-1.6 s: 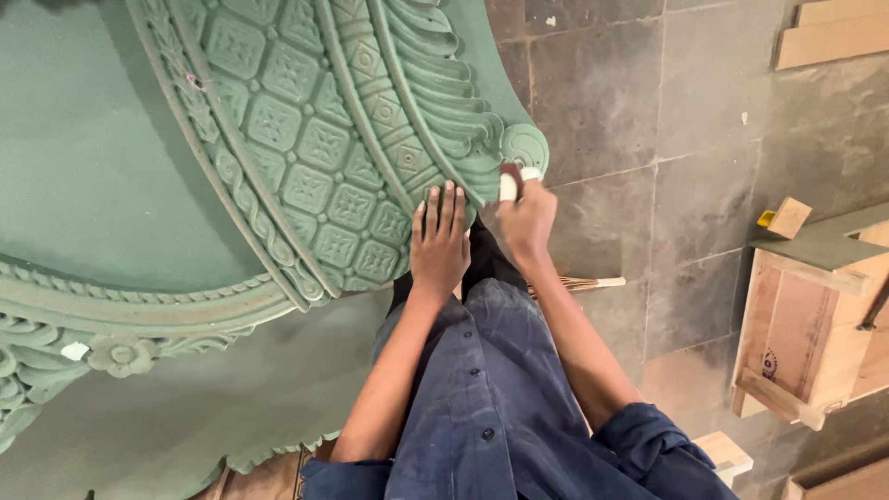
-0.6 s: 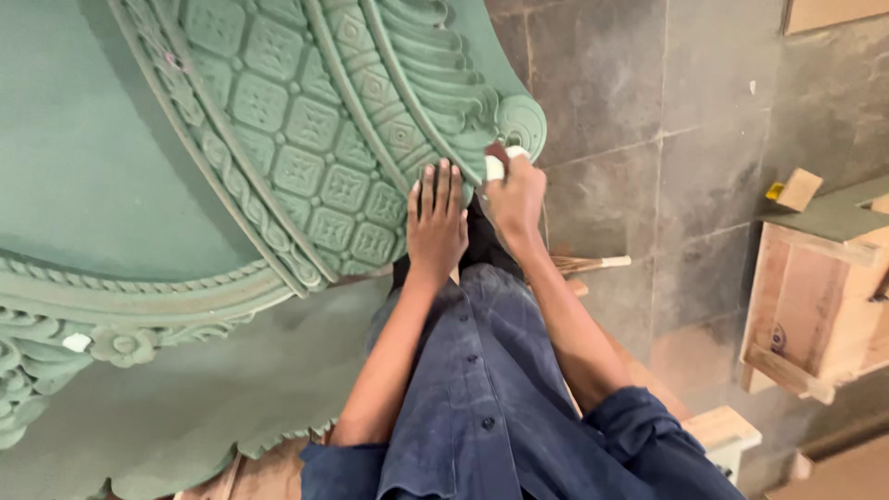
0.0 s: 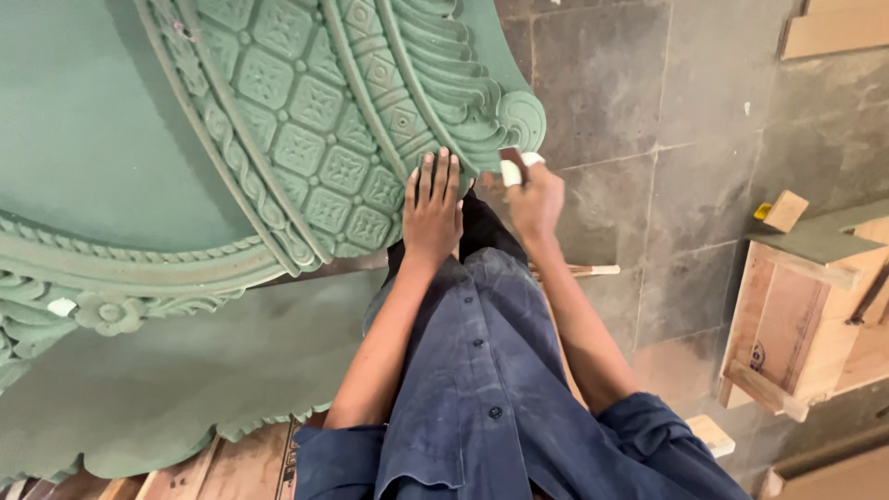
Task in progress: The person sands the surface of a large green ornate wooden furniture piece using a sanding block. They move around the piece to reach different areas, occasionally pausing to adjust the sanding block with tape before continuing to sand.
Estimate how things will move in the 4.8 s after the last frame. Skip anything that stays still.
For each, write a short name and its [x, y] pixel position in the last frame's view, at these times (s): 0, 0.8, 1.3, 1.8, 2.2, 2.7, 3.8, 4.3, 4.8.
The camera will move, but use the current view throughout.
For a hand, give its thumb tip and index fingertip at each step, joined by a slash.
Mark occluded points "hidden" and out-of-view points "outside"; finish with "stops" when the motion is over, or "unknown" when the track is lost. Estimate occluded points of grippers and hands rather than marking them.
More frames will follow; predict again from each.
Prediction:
small reddish-brown sanding block: [511, 158] [498, 150] [475, 150] [486, 148] [514, 161] [502, 160] [482, 159] [480, 158] [449, 113]
left hand: [457, 204]/[453, 161] [463, 177]/[448, 169] [450, 176]/[440, 167] [453, 181]/[440, 166] [449, 180]/[440, 164] [450, 175]/[440, 161] [451, 180]/[444, 165] [457, 177]/[449, 153] [463, 183]/[456, 153]
right hand: [507, 170]/[514, 166] [523, 157]/[500, 153] [497, 152]/[492, 146] [479, 151]/[472, 147] [512, 162]/[506, 157] [511, 160]/[505, 157] [499, 170]/[492, 157] [490, 169]/[492, 154] [480, 148]/[478, 136]

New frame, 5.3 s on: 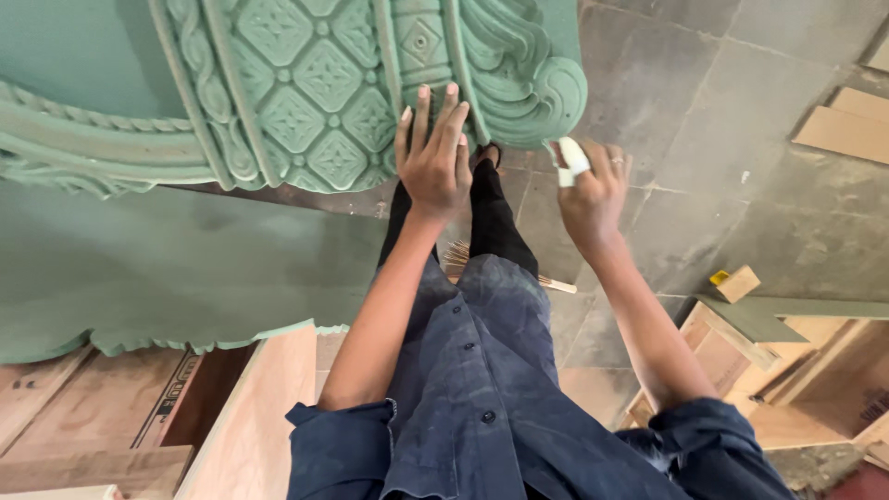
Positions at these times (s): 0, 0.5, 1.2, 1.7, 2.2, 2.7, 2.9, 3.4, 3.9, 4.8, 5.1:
small reddish-brown sanding block: [556, 151] [497, 149] [516, 140] [529, 133] [479, 154] [492, 125] [498, 113] [497, 85] [505, 94] [493, 14] outside
left hand: [458, 134]/[463, 106] [465, 133]/[467, 108] [460, 135]/[462, 110] [463, 137]/[464, 111] [456, 138]/[459, 112] [462, 138]/[461, 115] [462, 137]/[462, 112] [490, 152]/[494, 99] [517, 154]/[513, 99] [505, 63]/[494, 23] [505, 30]/outside
right hand: [561, 167]/[559, 151] [533, 169]/[524, 144] [569, 149]/[568, 123] [536, 164]/[540, 148] [499, 165]/[501, 145] [503, 137]/[502, 104] [491, 141]/[496, 110] [519, 106]/[516, 89] [589, 73]/[609, 63] [572, 77]/[561, 76] [569, 90]/[557, 88]

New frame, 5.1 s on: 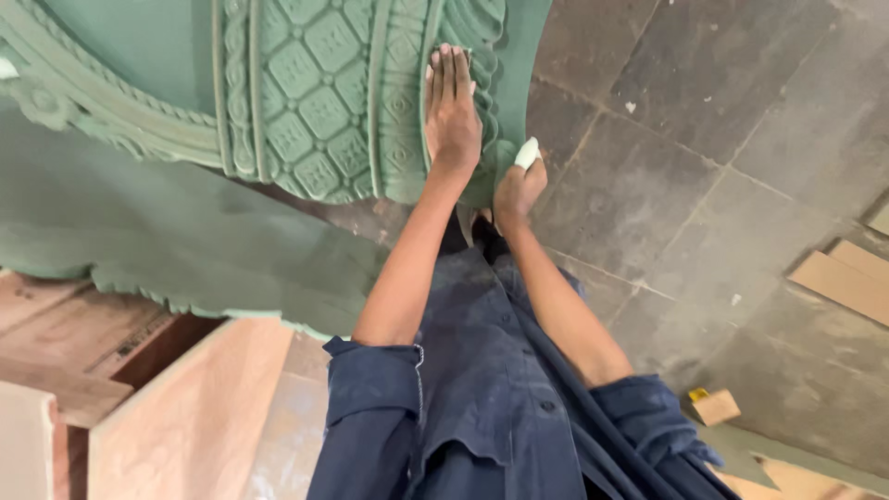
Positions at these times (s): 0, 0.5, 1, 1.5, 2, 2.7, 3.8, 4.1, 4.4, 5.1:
small reddish-brown sanding block: [456, 54] [457, 108] [459, 159] hidden hidden [503, 139] [468, 142] [457, 143] [449, 138] [401, 88]
left hand: [465, 108]/[455, 74] [469, 131]/[460, 88] [491, 201]/[463, 162] [510, 190]/[494, 147] [501, 176]/[495, 140] [488, 163]/[504, 136] [459, 205]/[463, 178] [439, 145]/[444, 139] [425, 168]/[428, 163] [380, 117]/[355, 94]
right hand: [520, 169]/[512, 165] [522, 161]/[523, 147] [528, 161]/[530, 149] [540, 153]/[506, 151] [585, 189]/[561, 183] [594, 203]/[578, 194] [584, 206]/[574, 195] [487, 166]/[479, 159] [439, 135]/[447, 120] [404, 104]/[413, 87]

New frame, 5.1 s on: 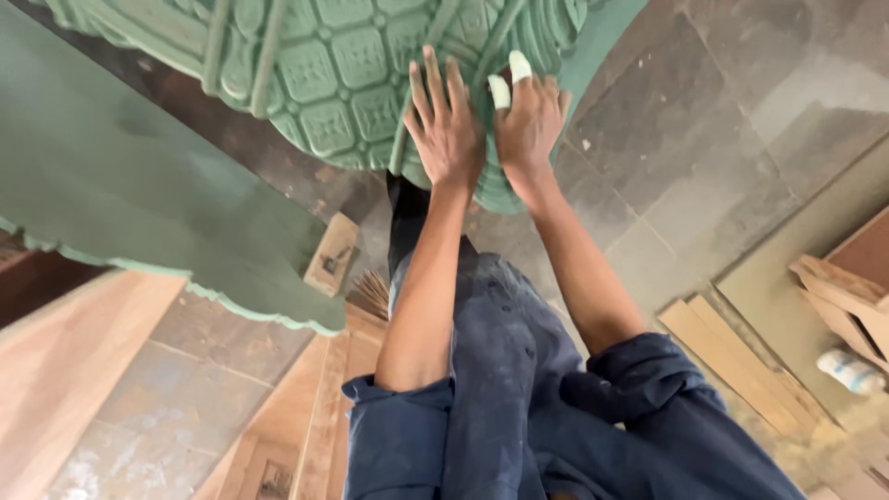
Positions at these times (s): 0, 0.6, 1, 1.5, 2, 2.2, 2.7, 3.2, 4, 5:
small reddish-brown sanding block: [507, 78] [520, 68] [520, 64] [531, 101] [532, 104] [532, 108] [580, 174] [597, 183] [653, 283] [661, 372]
left hand: [467, 99]/[449, 64] [462, 107]/[448, 67] [461, 112]/[448, 64] [464, 111]/[450, 61] [465, 102]/[446, 61] [468, 100]/[448, 63] [470, 101]/[451, 63] [471, 101]/[452, 61] [511, 77]/[496, 49] [802, 462]/[837, 469]
right hand: [504, 96]/[520, 82] [512, 83]/[529, 61] [519, 86]/[530, 63] [521, 109]/[551, 76] [517, 106]/[543, 87] [515, 100]/[530, 92] [644, 157]/[563, 139] [653, 165]/[569, 169] [790, 275]/[609, 291] [742, 338]/[668, 340]

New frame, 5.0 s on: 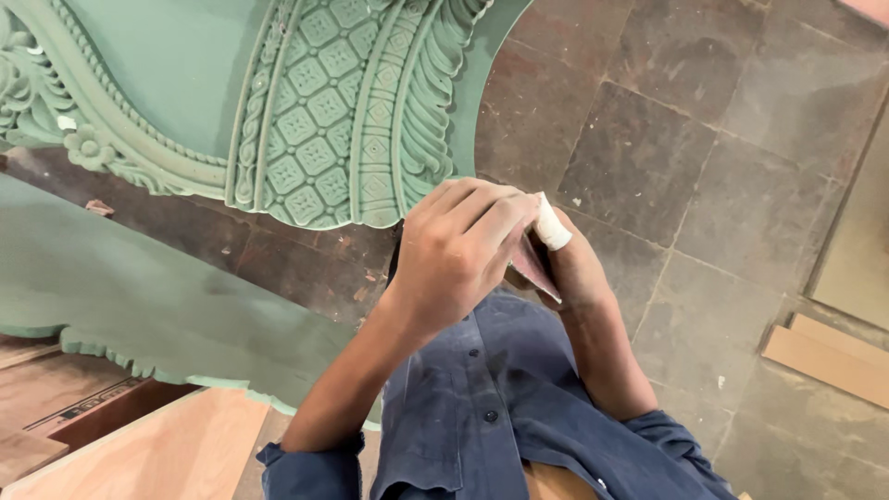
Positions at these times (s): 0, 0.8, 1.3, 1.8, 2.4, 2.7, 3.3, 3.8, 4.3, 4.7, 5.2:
small reddish-brown sanding block: [533, 267] [564, 324] [492, 303] [243, 290] [228, 129] [240, 122] [264, 105] [264, 105] [264, 105] hidden hidden
left hand: [527, 217]/[531, 203] [523, 221]/[521, 218] [373, 276]/[375, 286] [9, 399]/[37, 386] outside outside outside outside outside outside outside
right hand: [550, 204]/[516, 234] [550, 300]/[534, 311] [474, 270]/[463, 280] [218, 260]/[225, 272] [195, 105]/[229, 104] [165, 91]/[183, 64] outside outside outside outside outside

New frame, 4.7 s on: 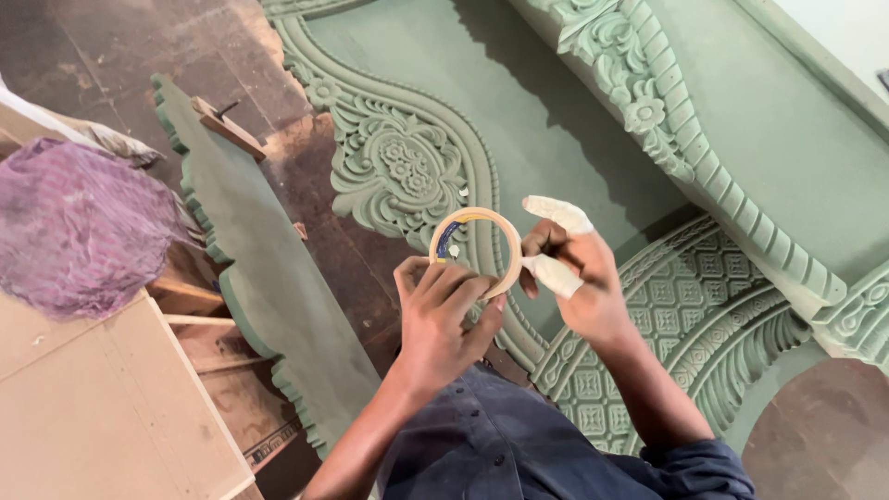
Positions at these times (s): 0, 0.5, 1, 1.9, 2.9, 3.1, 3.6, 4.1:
roll of masking tape: [475, 251] [435, 233] [447, 244] [446, 262] [484, 249] [473, 242] [473, 213] [518, 261]
left hand: [497, 299]/[491, 287] [471, 274]/[461, 264] [481, 285]/[475, 263] [485, 314]/[476, 289] [502, 302]/[488, 271] [476, 264]/[472, 233] [508, 196]/[489, 187] [560, 243]/[540, 236]
right hand: [532, 264]/[527, 211] [535, 235]/[515, 206] [505, 247]/[530, 197] [512, 221]/[533, 190] [532, 246]/[586, 181] [541, 243]/[601, 182] [485, 295]/[535, 188] [490, 289]/[602, 198]

